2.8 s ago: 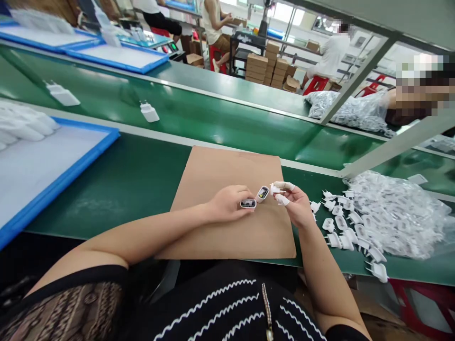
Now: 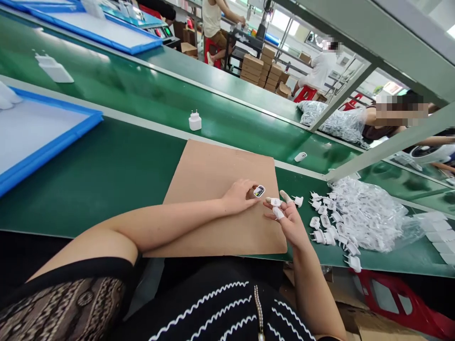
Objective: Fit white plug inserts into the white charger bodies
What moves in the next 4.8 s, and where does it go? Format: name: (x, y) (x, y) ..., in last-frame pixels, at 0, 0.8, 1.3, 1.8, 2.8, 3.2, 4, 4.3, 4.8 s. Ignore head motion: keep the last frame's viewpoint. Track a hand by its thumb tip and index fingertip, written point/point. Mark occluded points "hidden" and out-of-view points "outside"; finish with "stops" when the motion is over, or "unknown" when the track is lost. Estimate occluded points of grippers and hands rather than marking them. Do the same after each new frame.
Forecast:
white charger body: (259, 191) (253, 193) (246, 191) (244, 189) (231, 129) (121, 91) stops
white charger body: (301, 156) (301, 156) (301, 156) (301, 156) (301, 156) (253, 140) (263, 193) (263, 193) (258, 192)
white two-pin plug insert: (275, 202) (261, 191) (255, 191) (254, 191) (164, 120) (114, 81) stops
white two-pin plug insert: hidden hidden hidden hidden (304, 198) (302, 198) (271, 190) (265, 187) (261, 189)
left hand: (260, 201)/(261, 189) (255, 202)/(260, 194) (259, 201)/(256, 198) (258, 201)/(256, 198) (237, 139)/(227, 121) (256, 144)/(253, 139) (263, 200)/(261, 193) (263, 200)/(259, 194) (262, 199)/(256, 195)
right hand: (274, 206)/(275, 191) (265, 199)/(266, 189) (265, 195)/(256, 189) (266, 195)/(258, 196) (304, 193)/(303, 195) (301, 195)/(304, 198) (274, 195)/(274, 181) (271, 192)/(265, 183) (273, 196)/(262, 189)

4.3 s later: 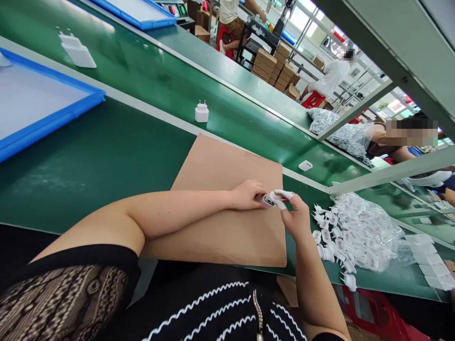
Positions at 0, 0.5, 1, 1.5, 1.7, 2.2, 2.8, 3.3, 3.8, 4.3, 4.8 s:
white charger body: (268, 200) (263, 199) (264, 198) (270, 205) (270, 205) (265, 202) (270, 202) (268, 199) (227, 121) (209, 117) (209, 117)
white charger body: (306, 166) (306, 166) (306, 166) (306, 166) (306, 166) (306, 166) (306, 166) (306, 166) (306, 166) (275, 150) (259, 145)
white two-pin plug insert: (274, 197) (270, 199) (271, 197) (271, 199) (271, 201) (269, 202) (272, 200) (271, 197) (229, 116) (212, 111) (212, 111)
left hand: (269, 208)/(265, 201) (268, 208)/(262, 202) (268, 208)/(261, 203) (268, 208)/(259, 204) (268, 210)/(260, 205) (266, 210)/(260, 206) (264, 210)/(274, 197) (262, 203)/(268, 196) (232, 127)/(228, 118) (237, 138)/(239, 124) (230, 136)/(231, 128)
right hand: (279, 202)/(274, 192) (280, 206)/(269, 198) (280, 204)/(267, 199) (276, 206)/(266, 199) (275, 205)/(266, 198) (271, 204)/(266, 198) (266, 204)/(275, 192) (295, 198)/(303, 188) (309, 201)/(306, 193) (307, 199)/(304, 196) (304, 198)/(298, 194)

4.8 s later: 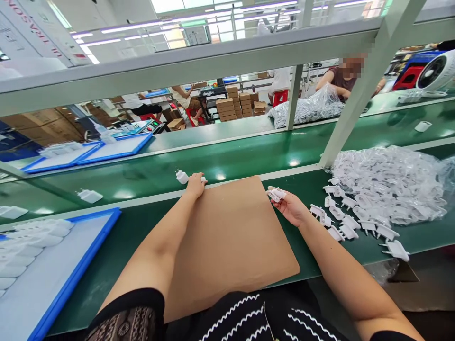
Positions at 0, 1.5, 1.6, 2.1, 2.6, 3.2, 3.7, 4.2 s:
white charger body: (203, 180) (242, 212) (242, 212) (246, 213) (244, 212) (244, 215) (254, 214) (243, 180)
white two-pin plug insert: (277, 194) (250, 208) (250, 208) (250, 209) (251, 208) (254, 211) (252, 208) (235, 178)
left hand: (206, 180)/(205, 174) (256, 217)/(253, 216) (255, 217)/(253, 217) (256, 216)/(252, 217) (256, 216)/(252, 217) (255, 217)/(258, 210) (253, 215)/(255, 213) (240, 182)/(238, 180)
right hand: (275, 192)/(272, 190) (261, 208)/(253, 213) (260, 207)/(252, 212) (260, 207)/(252, 208) (260, 207)/(256, 211) (257, 213)/(253, 208) (252, 210)/(253, 204) (251, 211)/(254, 198)

